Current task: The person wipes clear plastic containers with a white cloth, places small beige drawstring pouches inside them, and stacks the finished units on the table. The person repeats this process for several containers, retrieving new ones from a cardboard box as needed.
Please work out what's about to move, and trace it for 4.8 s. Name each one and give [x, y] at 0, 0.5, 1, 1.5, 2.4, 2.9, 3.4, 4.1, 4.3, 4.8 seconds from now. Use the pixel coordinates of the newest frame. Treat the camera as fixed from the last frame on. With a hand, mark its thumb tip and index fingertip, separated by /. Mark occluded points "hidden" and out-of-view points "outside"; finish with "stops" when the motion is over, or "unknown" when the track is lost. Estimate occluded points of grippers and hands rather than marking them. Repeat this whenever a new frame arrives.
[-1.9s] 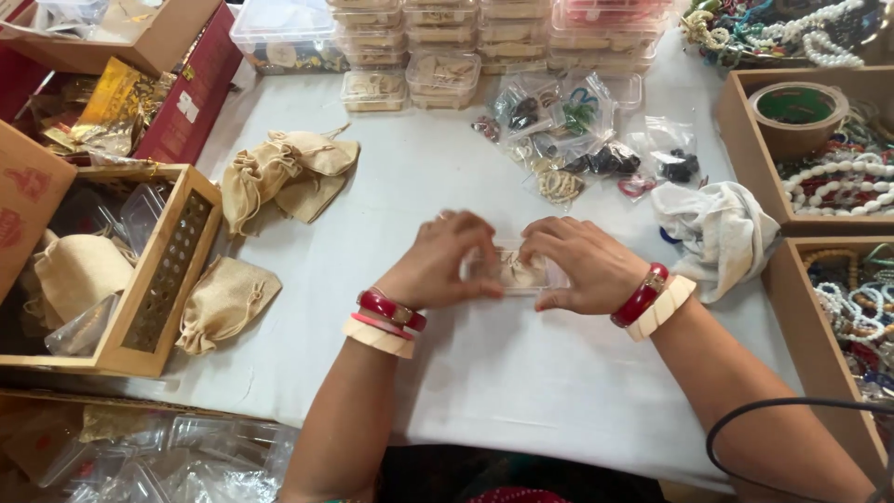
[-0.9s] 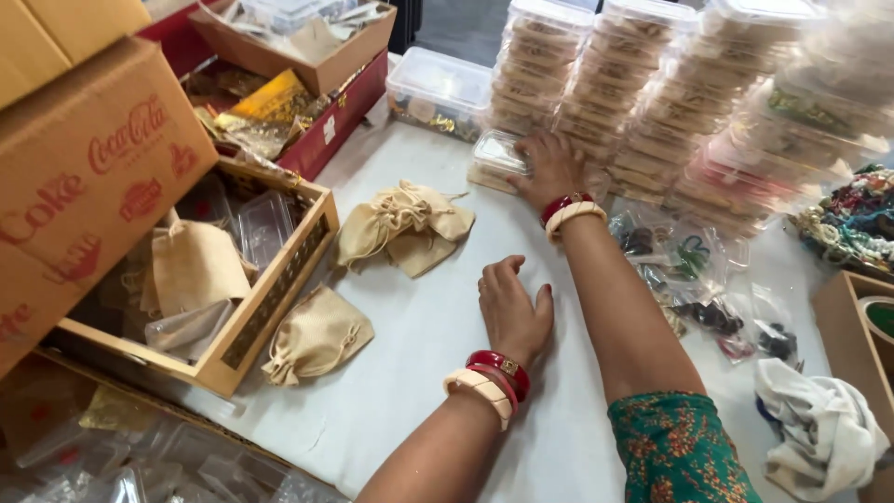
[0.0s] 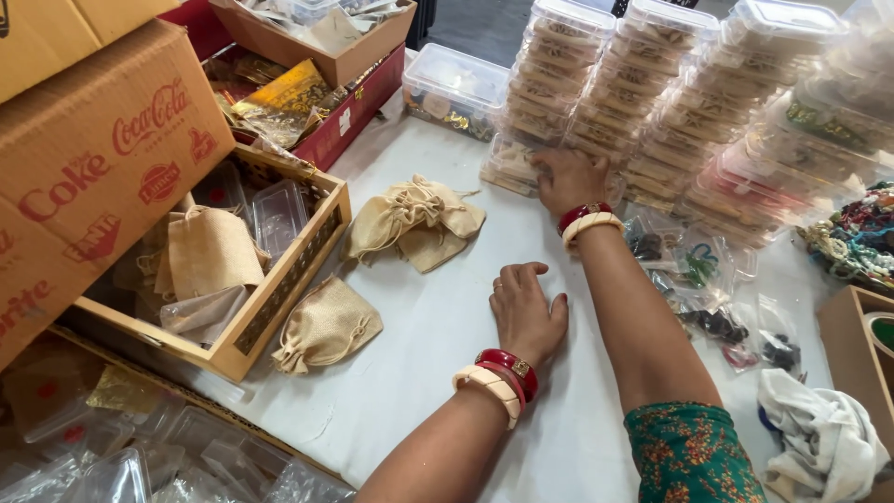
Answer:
clear plastic container packed with a beige pouch: hidden [573, 171] [564, 146] [518, 136] stops
left hand: [560, 298]/[540, 269] [556, 297]/[536, 268] [558, 298]/[537, 269] [559, 297]/[538, 267] [557, 296]/[536, 265] [554, 295]/[535, 265] [552, 292]/[533, 262] [469, 245]/[461, 225] [430, 235]/[415, 219] [427, 230]/[374, 201]
right hand: [542, 178]/[535, 162] [572, 186]/[577, 156] [558, 181]/[580, 149] [518, 166]/[528, 133] [554, 181]/[563, 144] [567, 208]/[578, 186] [576, 204]/[580, 190] [609, 399]/[616, 395] [609, 423]/[619, 433] [611, 388]/[617, 395]

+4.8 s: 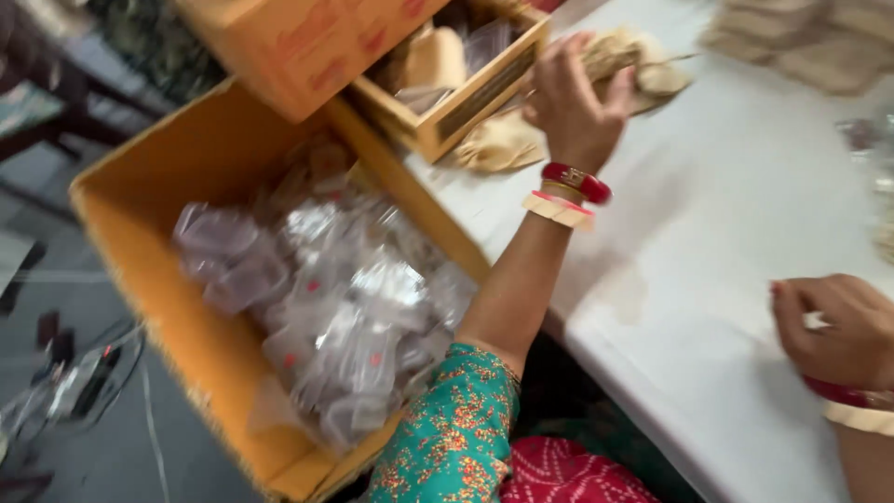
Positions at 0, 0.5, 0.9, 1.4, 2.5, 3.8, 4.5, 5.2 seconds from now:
clear hinged container with a red dot: hidden hidden hidden [659, 282] [791, 258] [860, 270] [750, 316] [752, 326]
purple-tinted clear plastic container: hidden hidden hidden [704, 237] [827, 241] [848, 185] [757, 92] [486, 164]
left hand: [625, 74]/[583, 35] [423, 299]/[424, 267] [421, 309]/[422, 274] [675, 248]/[696, 203] [783, 258]/[799, 201] [787, 212]/[822, 198] [687, 96]/[696, 91] [441, 145]/[452, 122]
right hand: [778, 285]/[784, 296] [769, 284]/[777, 291] [778, 301]/[787, 316] [814, 304]/[818, 320] [788, 316]/[798, 284] [791, 291]/outside [759, 295]/[807, 247] [770, 303]/[787, 271]

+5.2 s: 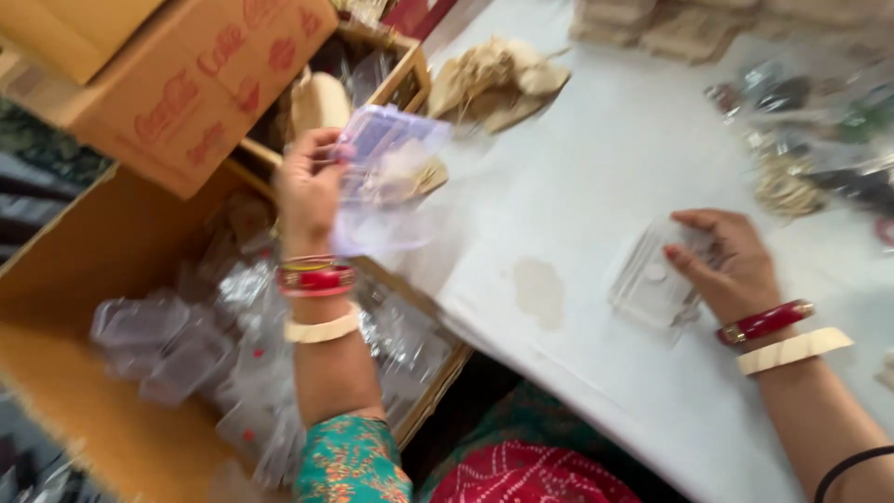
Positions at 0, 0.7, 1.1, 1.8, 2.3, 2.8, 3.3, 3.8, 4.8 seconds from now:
clear hinged container with a red dot: [661, 277] [720, 276] [764, 241] [733, 230] [746, 234] [753, 278] [735, 249] [734, 249] [739, 258]
white cloth: outside outside outside outside outside outside outside [787, 289] [775, 266]
left hand: [340, 160]/[344, 135] [657, 291]/[728, 227] [720, 279]/[752, 231] [718, 230]/[720, 210] [719, 234]/[735, 210] [718, 302]/[780, 184] [681, 277]/[739, 181] [696, 278]/[734, 201] [703, 287]/[754, 213]
right hand: [670, 252]/[679, 220] [702, 270]/[710, 266] [760, 250]/[799, 230] [758, 247]/[779, 235] [777, 241]/[796, 236] [850, 214]/[873, 210] outside [811, 263]/[820, 247] [790, 236]/[777, 225]

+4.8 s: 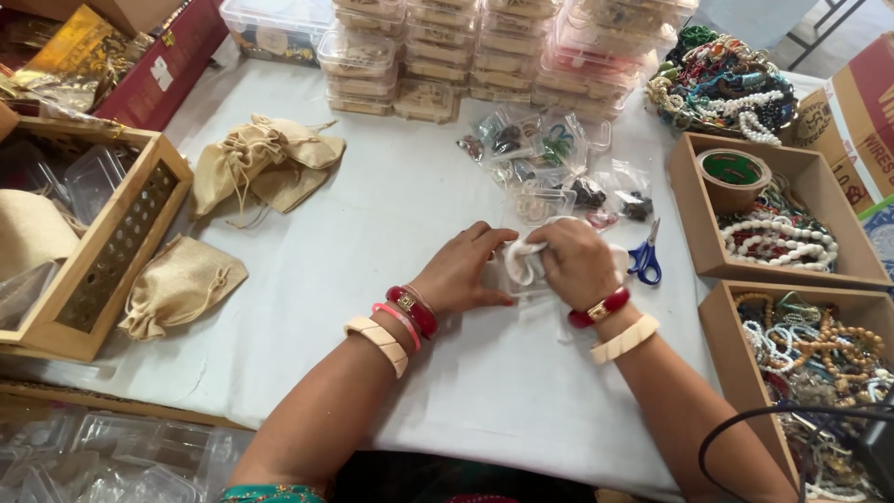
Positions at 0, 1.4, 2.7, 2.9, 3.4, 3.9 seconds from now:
clear hinged container with a red dot: [522, 274] [517, 276] [495, 263] [506, 265] [491, 272] [521, 270]
white cloth: [545, 265] [549, 282] [528, 247] [537, 242] [539, 269] [578, 228]
left hand: [510, 306]/[517, 236] [491, 300]/[503, 252] [455, 210]/[502, 237] [488, 226]/[503, 238] [492, 249]/[501, 242] [483, 260]/[495, 235]
right hand: [545, 245]/[534, 240] [537, 279]/[529, 272] [503, 241]/[496, 228] [528, 223]/[522, 206] [497, 274]/[494, 235] [592, 208]/[572, 202]

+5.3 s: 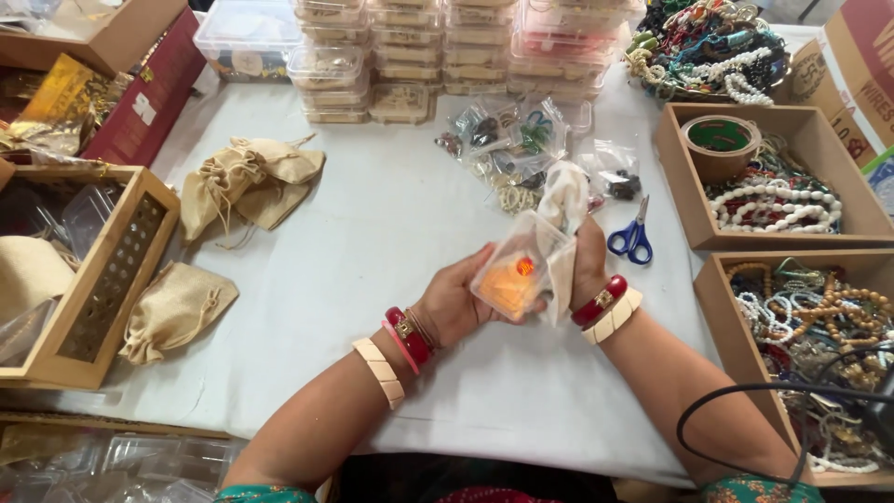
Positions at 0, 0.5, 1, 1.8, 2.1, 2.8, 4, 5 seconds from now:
clear hinged container with a red dot: [521, 268] [490, 237] [475, 239] [483, 258] [492, 259] [501, 260] [470, 254] [462, 276]
white cloth: [563, 221] [542, 246] [502, 285] [516, 261] [519, 246] [552, 259] [552, 249] [647, 250]
beige drawstring pouch: [204, 200] [204, 200] [204, 200] [204, 200] [204, 200] [204, 200] [204, 200] [191, 181]
left hand: [488, 246]/[529, 251] [472, 227]/[495, 213] [446, 217]/[457, 197] [488, 293]/[473, 193] [487, 296]/[472, 192] [490, 280]/[490, 236] [439, 206]/[450, 191] [209, 183]/[155, 176]
right hand: [568, 199]/[546, 195] [568, 204]/[566, 189] [512, 281]/[494, 276] [492, 274]/[483, 269] [530, 224]/[516, 213] [577, 227]/[564, 220] [585, 207]/[586, 209] [470, 288]/[465, 249]

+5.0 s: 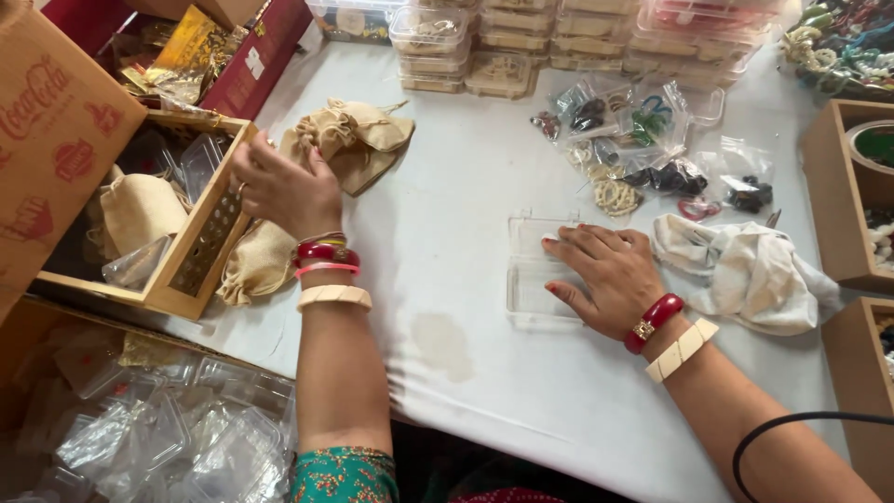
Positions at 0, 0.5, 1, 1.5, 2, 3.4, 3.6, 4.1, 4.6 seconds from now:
clear hinged container with a red dot: [543, 271] [574, 276] stops
beige drawstring pouch: [298, 144] [332, 127] [575, 221] [571, 250] [569, 252] [562, 288] [563, 288] [567, 281] [554, 305]
left hand: [312, 146]/[268, 135] [313, 122]/[317, 122] [543, 218]/[551, 210] [547, 255]/[553, 235] [544, 257]/[533, 251] [532, 296]/[518, 282] [532, 300]/[519, 286] [546, 293]/[549, 259] [539, 303]/[544, 279]
right hand: [550, 285]/[550, 243] [576, 275]/[571, 241] [567, 288]/[577, 285] [570, 271]/[598, 240] [611, 241]/[601, 245] [705, 192]/[698, 194] [708, 198]/[795, 144] [577, 297]/[585, 280] [564, 297]/[559, 280]

